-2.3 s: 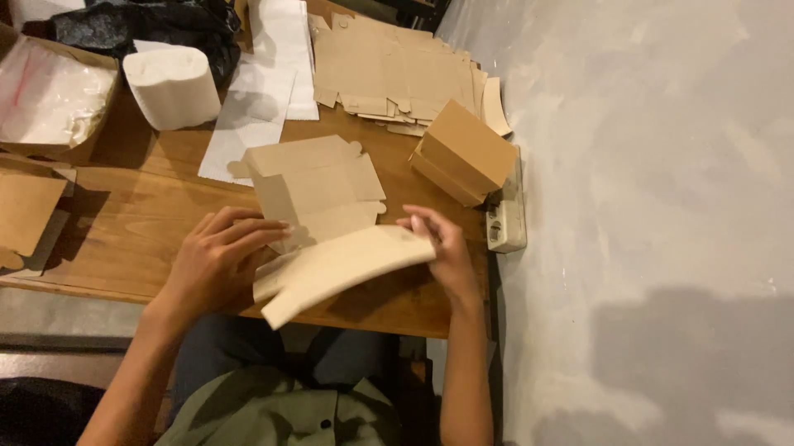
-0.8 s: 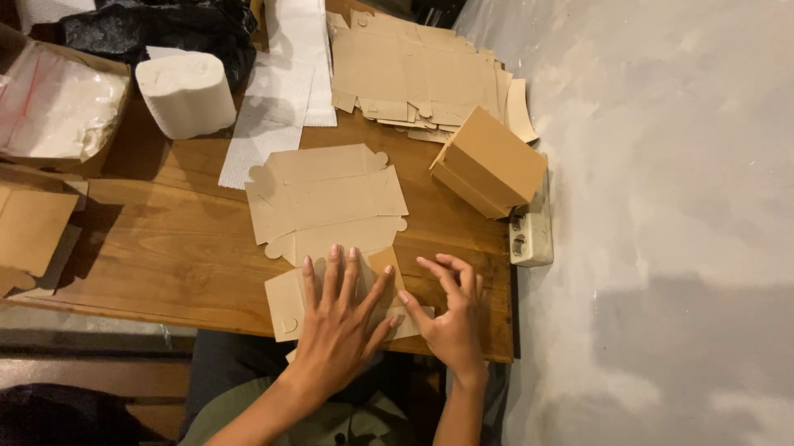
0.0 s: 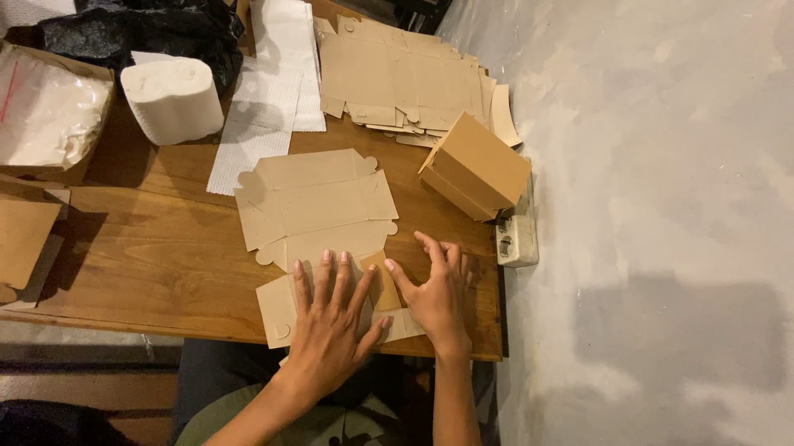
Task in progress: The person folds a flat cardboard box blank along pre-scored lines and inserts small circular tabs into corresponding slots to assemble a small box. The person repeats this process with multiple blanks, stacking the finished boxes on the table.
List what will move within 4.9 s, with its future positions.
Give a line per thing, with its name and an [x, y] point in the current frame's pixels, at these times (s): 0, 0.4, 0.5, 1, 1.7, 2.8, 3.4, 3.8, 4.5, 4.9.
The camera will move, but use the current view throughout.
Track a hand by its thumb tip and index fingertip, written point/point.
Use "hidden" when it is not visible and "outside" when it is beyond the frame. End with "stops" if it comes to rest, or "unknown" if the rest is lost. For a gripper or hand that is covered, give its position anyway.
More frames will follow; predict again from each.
flat cardboard box blank: [329, 245] [329, 246] [329, 245] [329, 246] [329, 248] [326, 246] [326, 248] [324, 248] [320, 261] [324, 257]
left hand: [390, 320]/[374, 265] [389, 321]/[373, 266] [389, 321]/[373, 266] [390, 321]/[373, 265] [391, 321]/[374, 266] [389, 320]/[359, 257] [388, 321]/[360, 258] [381, 321]/[358, 263] [285, 353]/[253, 306] [313, 354]/[304, 310]
right hand: [389, 265]/[414, 238] [396, 297]/[421, 265] [398, 302]/[422, 269] [394, 285]/[417, 254] [389, 266]/[407, 238] [387, 266]/[405, 239] [386, 267]/[407, 240] [396, 300]/[413, 268] [396, 293]/[367, 262] [358, 302]/[343, 274]

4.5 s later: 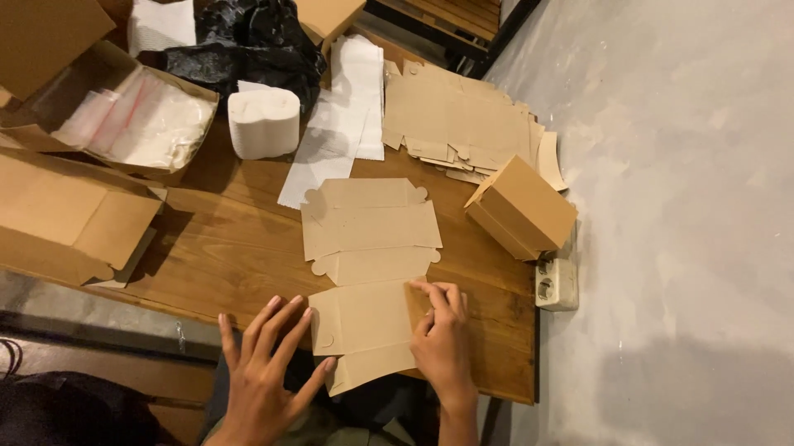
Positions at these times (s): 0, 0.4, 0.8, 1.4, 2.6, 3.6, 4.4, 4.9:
left hand: [331, 360]/[310, 312] [358, 365]/[356, 321] [354, 335]/[357, 320] [345, 300]/[339, 267] [348, 318]/[338, 262] [346, 312]/[340, 257] [343, 301]/[340, 250] [349, 336]/[357, 266]
right hand: [436, 318]/[412, 285] [402, 321]/[390, 292] [362, 322]/[382, 289] [364, 323]/[383, 288] [366, 320]/[384, 289] [365, 320]/[384, 288] [366, 321]/[385, 288] [386, 322]/[394, 294]

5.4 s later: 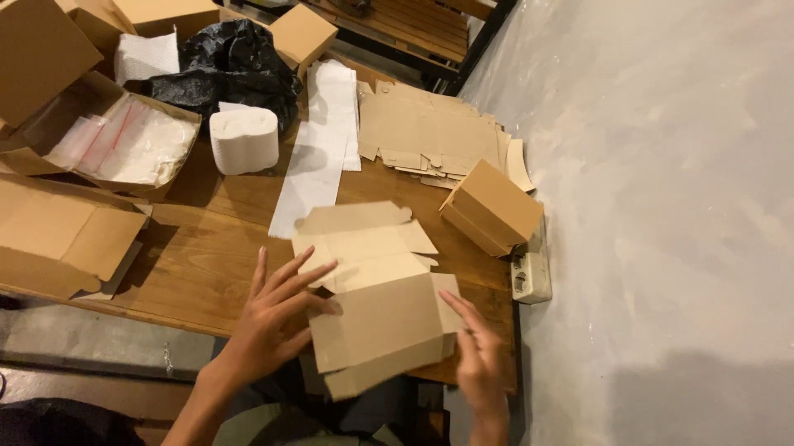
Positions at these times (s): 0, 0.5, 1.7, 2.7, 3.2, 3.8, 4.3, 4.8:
flat cardboard box blank: [372, 291] [401, 348] [376, 308] stops
left hand: [319, 318]/[330, 314] [320, 340]/[324, 337] [414, 327]/[408, 270] stops
right hand: [458, 332]/[441, 292] [501, 368]/[493, 336] [421, 290]/[419, 270] [423, 256]/[438, 270] [423, 292]/[431, 286] [425, 252]/[435, 255] [423, 283]/[433, 271] [424, 280]/[433, 272]

